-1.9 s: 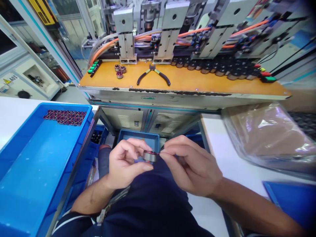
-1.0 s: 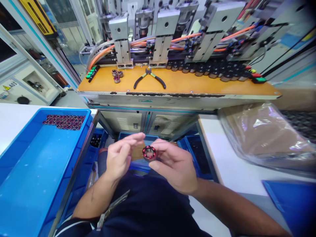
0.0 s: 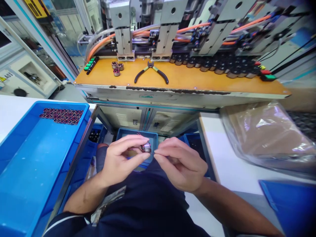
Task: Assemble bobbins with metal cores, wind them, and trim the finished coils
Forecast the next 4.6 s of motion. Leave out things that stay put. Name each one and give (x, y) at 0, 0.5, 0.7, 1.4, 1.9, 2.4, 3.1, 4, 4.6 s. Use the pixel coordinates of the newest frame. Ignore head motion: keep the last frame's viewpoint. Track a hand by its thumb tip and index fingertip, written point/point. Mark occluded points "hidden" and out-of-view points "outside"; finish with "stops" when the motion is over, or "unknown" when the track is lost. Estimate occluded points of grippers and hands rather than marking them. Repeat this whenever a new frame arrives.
cutting pliers with green and black handles: (151, 70) (151, 70) (151, 70) (151, 70) (151, 75) (160, 157) (143, 164) (144, 167) (152, 169)
metal core coil with red wire: (146, 147) (138, 145) (138, 148) (118, 143) (104, 139) (115, 141) (121, 144) (121, 146) (124, 148)
left hand: (148, 157)/(149, 144) (141, 153)/(143, 144) (141, 155)/(147, 147) (120, 151)/(121, 145) (108, 146)/(107, 140) (117, 149)/(116, 142) (123, 154)/(123, 147) (124, 155)/(124, 148) (124, 158)/(107, 153)
right hand: (156, 154)/(154, 155) (171, 143)/(172, 147) (162, 157)/(154, 157) (140, 90)/(146, 91) (144, 87)/(152, 75) (163, 164)/(152, 143) (155, 185)/(141, 155) (152, 182)/(135, 158) (164, 188)/(147, 158)

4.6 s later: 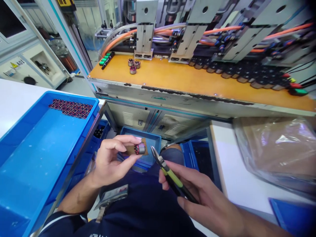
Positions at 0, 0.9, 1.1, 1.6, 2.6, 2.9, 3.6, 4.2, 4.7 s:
cutting pliers with green and black handles: (170, 174) (164, 175) (164, 173) (164, 172) (171, 69) hidden hidden (162, 70) (169, 63)
metal core coil with red wire: (140, 149) (137, 151) (138, 151) (138, 151) (103, 166) (43, 147) (57, 116) hidden hidden
metal core coil with red wire: (133, 70) (133, 70) (133, 70) (133, 70) (133, 70) (133, 70) (133, 70) (133, 70) (124, 65)
left hand: (138, 159)/(125, 152) (135, 161)/(125, 153) (136, 161)/(126, 153) (136, 161)/(127, 152) (102, 166)/(102, 159) (53, 145)/(48, 142) (61, 113)/(59, 113) (74, 93)/(66, 85) (135, 67)/(124, 49)
right hand: (179, 196)/(164, 162) (173, 198)/(158, 164) (172, 196)/(158, 162) (168, 193)/(156, 161) (172, 79)/(173, 67) unknown

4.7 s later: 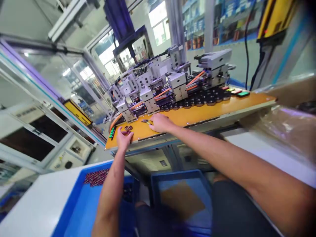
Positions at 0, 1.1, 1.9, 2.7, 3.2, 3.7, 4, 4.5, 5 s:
metal core coil with red wire: (125, 133) (156, 182) (153, 187) (160, 196) (165, 196) (166, 198) (168, 203) (171, 211) (166, 208)
left hand: (132, 132)/(122, 126) (157, 186)/(137, 178) (159, 194)/(137, 173) (166, 204)/(141, 178) (166, 206)/(148, 180) (170, 210)/(164, 190) (168, 211)/(163, 194) (169, 220)/(168, 201) (167, 219)/(162, 197)
right hand: (147, 125)/(149, 121) (153, 186)/(151, 179) (166, 203)/(162, 206) (164, 197)/(170, 203) (167, 193)/(173, 200) (165, 193)/(176, 203) (168, 194)/(180, 205) (165, 201)/(165, 195) (163, 195)/(173, 200)

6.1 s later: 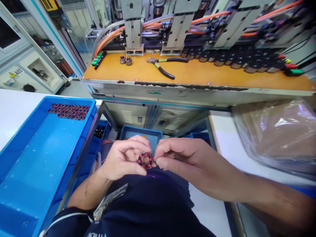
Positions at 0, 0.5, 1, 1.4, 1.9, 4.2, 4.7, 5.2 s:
metal core coil with red wire: (145, 161) (143, 163) (143, 163) (146, 159) (145, 151) hidden hidden (133, 161)
left hand: (148, 178)/(150, 151) (143, 181)/(149, 157) (143, 180)/(149, 159) (151, 176)/(151, 149) (144, 167)/(144, 149) unknown
right hand: (155, 158)/(159, 169) (163, 162)/(158, 157) (154, 167)/(154, 168) (158, 156)/(155, 160) (157, 151)/(154, 156) unknown

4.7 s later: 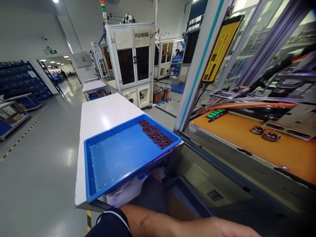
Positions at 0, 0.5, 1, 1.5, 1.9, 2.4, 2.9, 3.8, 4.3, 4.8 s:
metal core coil with red wire: hidden outside outside outside outside outside outside outside (246, 211) (264, 225)

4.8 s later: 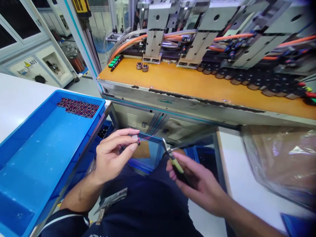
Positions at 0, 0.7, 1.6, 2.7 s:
cutting pliers with green and black handles: (176, 165) (165, 169) (169, 169) (164, 174)
metal core coil with red wire: (135, 140) (141, 142) (141, 145) (141, 149)
left hand: (135, 147)/(139, 142) (141, 150)/(146, 145) (140, 156)/(132, 146) (137, 159)/(130, 151)
right hand: (176, 177)/(170, 153) (169, 188)/(159, 157) (173, 187)/(165, 157) (171, 197)/(164, 161)

